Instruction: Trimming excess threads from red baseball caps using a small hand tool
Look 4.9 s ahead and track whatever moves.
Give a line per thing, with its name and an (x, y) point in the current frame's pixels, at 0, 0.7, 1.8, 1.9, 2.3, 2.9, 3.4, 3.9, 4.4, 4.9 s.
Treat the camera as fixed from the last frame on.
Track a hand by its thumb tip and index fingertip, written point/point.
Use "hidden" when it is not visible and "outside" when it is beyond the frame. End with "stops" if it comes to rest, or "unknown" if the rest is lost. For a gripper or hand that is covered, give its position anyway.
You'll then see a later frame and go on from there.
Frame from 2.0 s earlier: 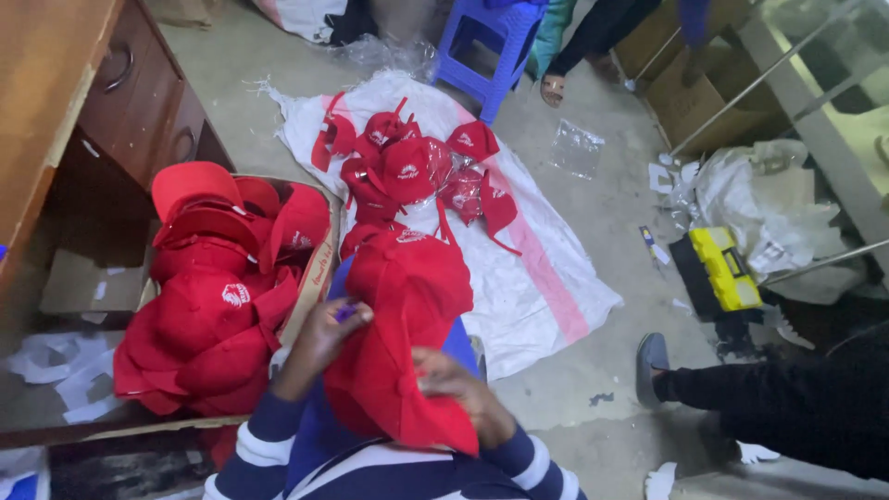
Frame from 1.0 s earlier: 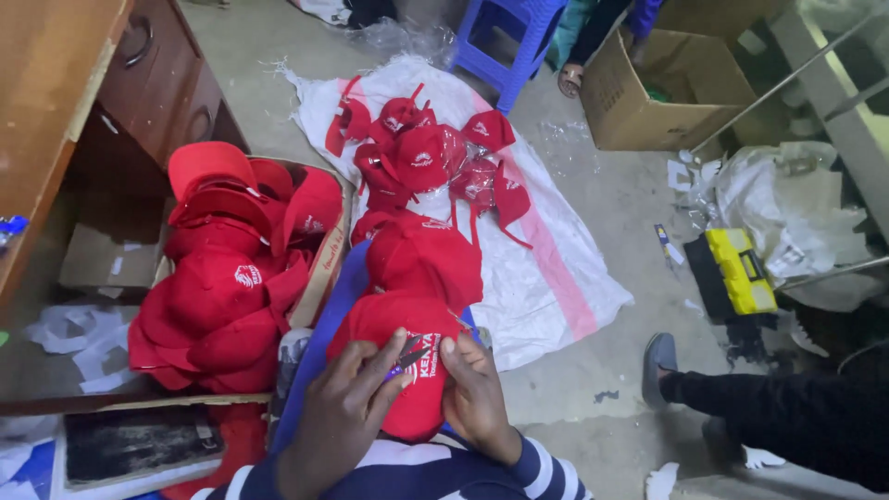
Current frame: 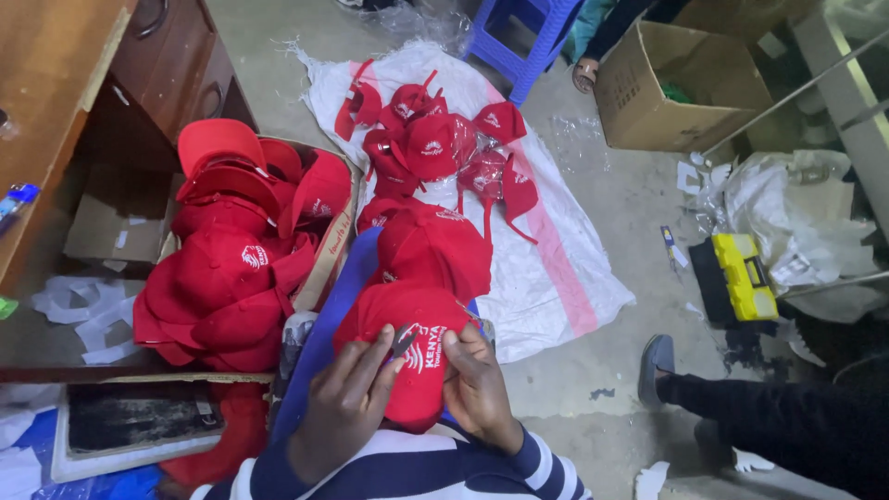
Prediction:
small purple thread snips: (399, 347) (408, 356) (407, 346) (408, 344) (408, 348) (410, 348) (406, 352) (397, 370) (397, 373) (401, 363)
left hand: (397, 364)/(389, 329) (405, 372)/(402, 334) (402, 364)/(402, 334) (403, 363)/(402, 333) (404, 366)/(402, 334) (403, 367)/(405, 336) (402, 371)/(402, 337) (396, 383)/(405, 346) (397, 386)/(404, 347) (395, 377)/(400, 344)
right hand: (447, 334)/(428, 320) (441, 340)/(433, 319) (438, 342)/(435, 323) (439, 342)/(435, 321) (439, 341)/(437, 325) (431, 348)/(429, 335) (439, 346)/(433, 330) (451, 336)/(445, 362) (444, 346)/(439, 365) (441, 347)/(431, 358)

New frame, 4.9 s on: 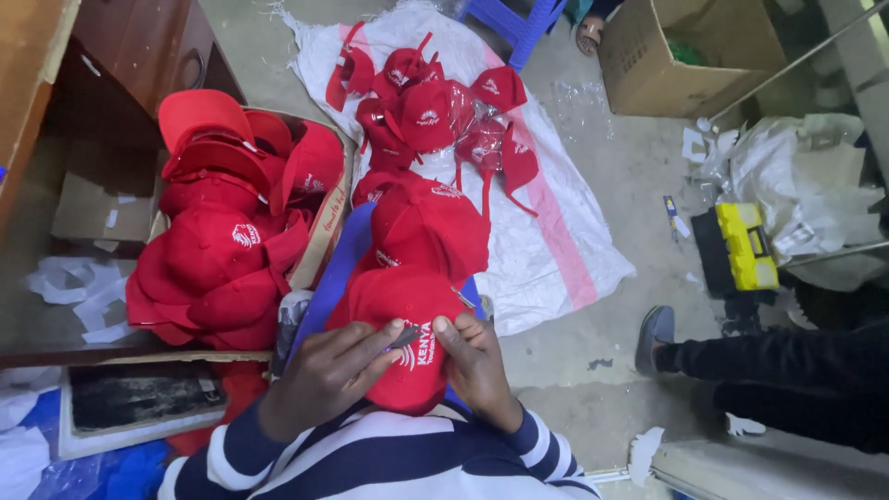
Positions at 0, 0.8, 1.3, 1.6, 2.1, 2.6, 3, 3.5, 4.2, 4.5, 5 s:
red baseball cap with white logos: (401, 331) (402, 330) (403, 330) (404, 330) (402, 325) (404, 326) (403, 327) (407, 327) (443, 325) (423, 292) (428, 291)
small purple thread snips: (399, 340) (393, 354) (399, 348) (390, 352) (405, 371) (410, 365) (421, 354) (421, 346) (324, 341) (405, 338) (408, 334)
left hand: (392, 354)/(397, 321) (392, 366)/(399, 329) (399, 360)/(404, 324) (388, 361)/(394, 331) (407, 380)/(413, 344) (413, 373)/(419, 338) (414, 365)/(421, 338) (414, 359)/(417, 342) (347, 353)/(337, 311) (405, 355)/(405, 320) (407, 347)/(406, 309)
right hand: (439, 324)/(429, 335) (442, 322)/(440, 346) (438, 326)/(440, 352) (442, 322)/(430, 335) (447, 320)/(449, 352) (457, 320)/(451, 356) (456, 318)/(447, 355) (455, 314)/(446, 345) (479, 322)/(473, 344) (433, 323)/(445, 313) (437, 322)/(445, 310)

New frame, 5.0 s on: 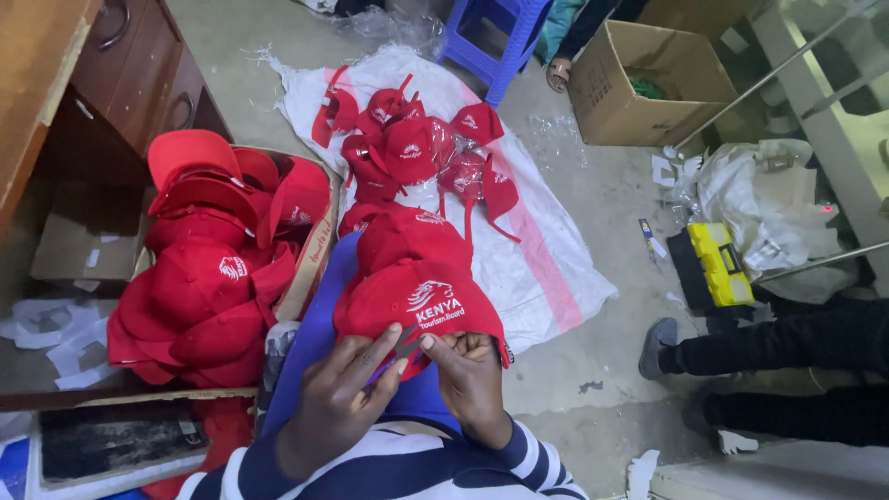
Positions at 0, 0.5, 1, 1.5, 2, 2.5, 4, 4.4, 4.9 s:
red baseball cap with white logos: (417, 312) (412, 319) (429, 323) (414, 316) (393, 283) (394, 255) (405, 314) stops
small purple thread snips: (400, 354) (391, 351) (398, 349) (394, 354) (382, 355) (374, 334) (354, 331) stops
left hand: (400, 367)/(397, 329) (393, 365)/(389, 340) (389, 358)/(392, 338) (394, 364)/(387, 330) (390, 380)/(386, 324) (367, 314)/(368, 295) (390, 333)/(370, 313) (387, 343)/(386, 321) (383, 339)/(383, 360)
right hand: (427, 342)/(434, 329) (428, 368)/(407, 348) (426, 372)/(414, 351) (426, 346)/(428, 335) (407, 304)/(418, 292) (490, 281)/(431, 236) (407, 316)/(404, 304) (413, 322)/(407, 318) (425, 317)/(415, 306)

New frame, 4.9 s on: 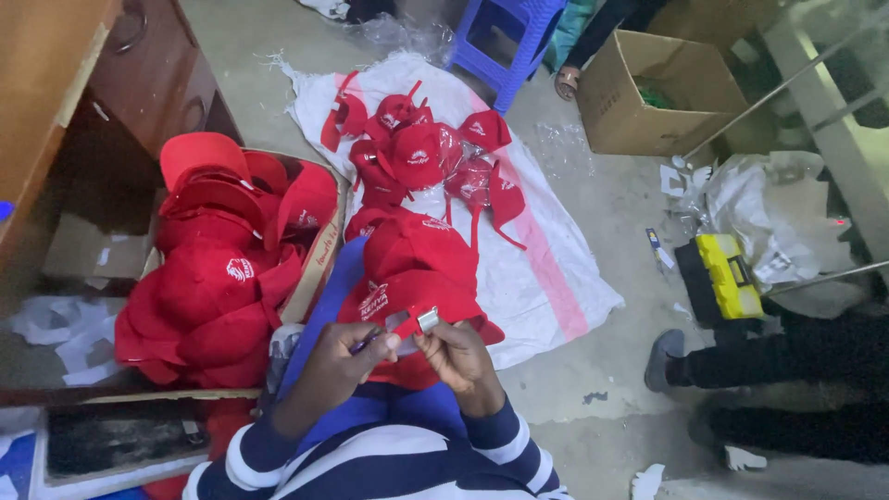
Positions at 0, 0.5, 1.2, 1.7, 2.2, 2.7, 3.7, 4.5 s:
red baseball cap with white logos: (417, 319) (417, 319) (413, 319) (422, 322) (417, 316) (414, 320) (429, 323) (434, 329)
small purple thread snips: (364, 340) (371, 343) (379, 351) (376, 353) (384, 354) (379, 358) (365, 349) (368, 340)
left hand: (392, 343)/(391, 364) (396, 349)/(389, 351) (403, 357)/(402, 359) (406, 354)/(396, 363) (406, 356)/(409, 349) (405, 371)/(400, 373) (382, 363)/(384, 352) (389, 356)/(373, 358)
right hand: (434, 322)/(424, 312) (427, 332)/(424, 316) (422, 335)/(421, 309) (427, 341)/(430, 306) (423, 337)/(426, 306) (404, 353)/(407, 338) (420, 378)/(426, 370) (421, 372)/(429, 350)

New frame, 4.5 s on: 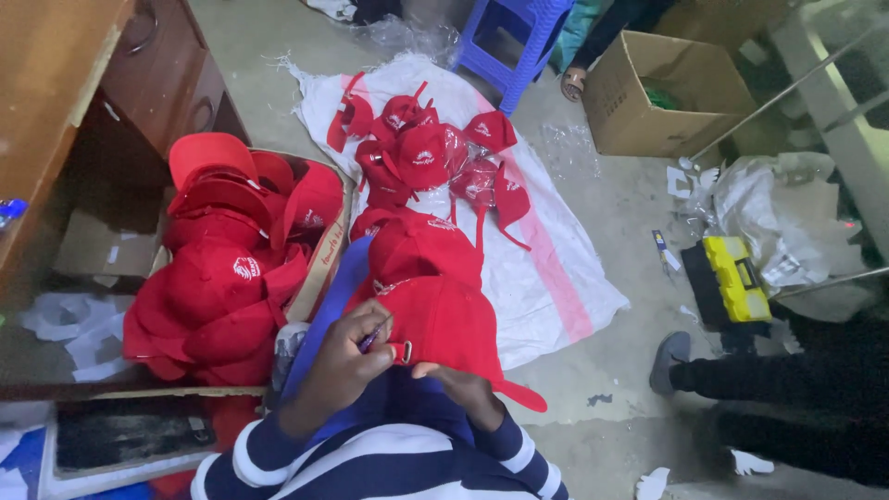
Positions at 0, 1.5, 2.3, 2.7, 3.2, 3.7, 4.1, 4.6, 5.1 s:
red baseball cap with white logos: (436, 328) (517, 307) (435, 283) (398, 297) (269, 288) (215, 441) stops
red baseball cap with white logos: (425, 249) (425, 249) (425, 249) (425, 249) (425, 249) (405, 281) (419, 286) (431, 319) (402, 321)
small purple thread snips: (369, 337) (329, 329) (378, 332) (314, 307) (184, 294) (216, 329) (267, 330) (361, 331) (385, 344)
left hand: (390, 353)/(375, 355) (361, 325)/(372, 315) (397, 328)/(412, 312) (344, 282)/(340, 246) (212, 269)/(235, 268) (226, 336)/(223, 340) (424, 268)/(408, 236) (389, 335)/(403, 302) (384, 362)/(379, 303)
right hand: (423, 370)/(431, 348) (447, 335)/(445, 320) (444, 363)/(454, 340) (426, 370)/(434, 340) (391, 341)/(383, 317) (433, 324)/(430, 335) (469, 283)/(470, 293) (521, 305)/(462, 297) (415, 348)/(412, 320)

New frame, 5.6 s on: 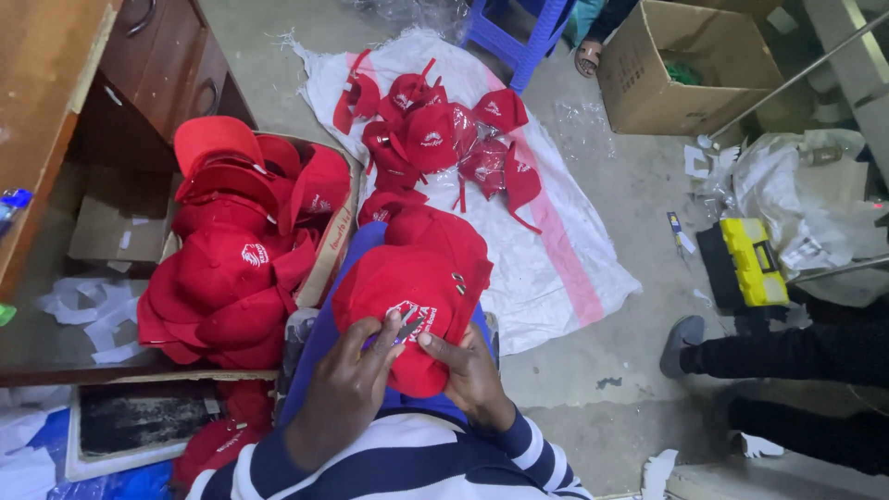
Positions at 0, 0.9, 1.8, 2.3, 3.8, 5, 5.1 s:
red baseball cap with white logos: (403, 311) (398, 316) (431, 314) (458, 300) (456, 311) stops
small purple thread snips: (406, 332) (409, 326) (404, 337) (440, 346) (438, 331) (442, 343) (443, 348)
left hand: (396, 353)/(397, 315) (393, 350)/(402, 316) (403, 354)/(398, 315) (435, 359)/(428, 319) (431, 349)/(428, 319) (433, 365)/(434, 322) (435, 364)/(435, 323)
right hand: (422, 338)/(415, 312) (417, 343)/(411, 318) (449, 344)/(447, 321) (445, 346)/(442, 326) (441, 346)/(436, 326) (448, 350)/(436, 343) (449, 353)/(439, 339)

